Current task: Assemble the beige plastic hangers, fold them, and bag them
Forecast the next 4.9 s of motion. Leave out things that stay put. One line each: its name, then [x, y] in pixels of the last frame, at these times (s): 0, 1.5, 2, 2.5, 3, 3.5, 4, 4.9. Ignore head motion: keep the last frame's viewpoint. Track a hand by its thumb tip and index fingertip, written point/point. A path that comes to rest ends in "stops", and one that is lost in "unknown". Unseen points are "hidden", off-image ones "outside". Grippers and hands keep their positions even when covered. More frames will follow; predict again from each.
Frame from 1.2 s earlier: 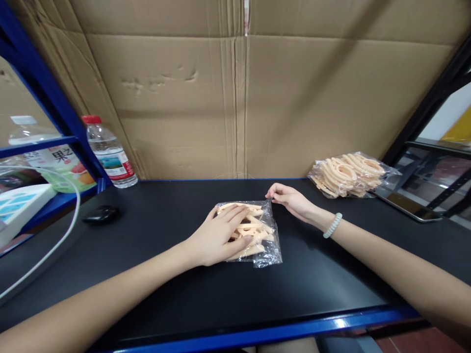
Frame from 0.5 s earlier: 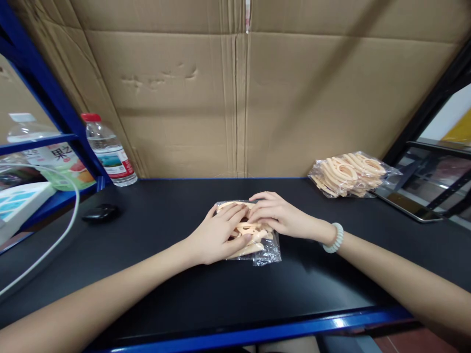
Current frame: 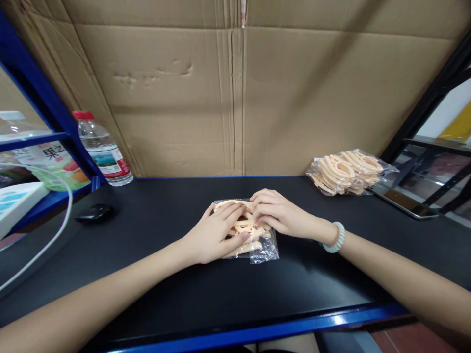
clear plastic bag of beige hangers: [245, 230] [243, 225] [244, 225] [244, 225] [235, 236] [236, 237] [234, 234] [236, 240]
left hand: [250, 234]/[250, 209] [246, 230]/[248, 207] [247, 232]/[246, 209] [246, 230]/[244, 205] [252, 200]/[256, 184] [266, 199]/[263, 202] [266, 197]/[267, 196] [274, 194]/[264, 181]
right hand: [259, 218]/[257, 225] [290, 214]/[275, 211] [272, 231]/[239, 236] [294, 229]/[291, 237] [297, 225]/[290, 229] [283, 212]/[290, 227] [292, 224]/[286, 211] [301, 262]/[282, 229]

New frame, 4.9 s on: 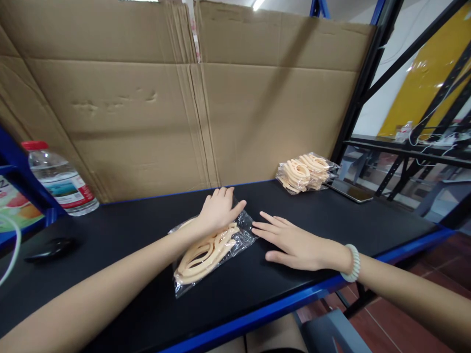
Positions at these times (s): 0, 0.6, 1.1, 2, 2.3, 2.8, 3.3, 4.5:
clear plastic bag of beige hangers: [210, 250] [214, 242] [214, 236] [211, 239] [212, 239] [212, 242] [214, 240] [215, 238]
folded beige plastic hanger: hidden hidden hidden hidden hidden [218, 234] [234, 234] [235, 219]
left hand: [243, 201]/[235, 190] [256, 228]/[246, 210] [253, 240]/[250, 216] [192, 234]/[195, 218] [195, 238]/[196, 217] stops
right hand: [267, 258]/[251, 232] [267, 252]/[252, 227] [246, 222]/[238, 205] [248, 233]/[226, 231] [230, 250]/[208, 224] [227, 255]/[201, 226] [241, 244]/[227, 242] [249, 207]/[245, 201]

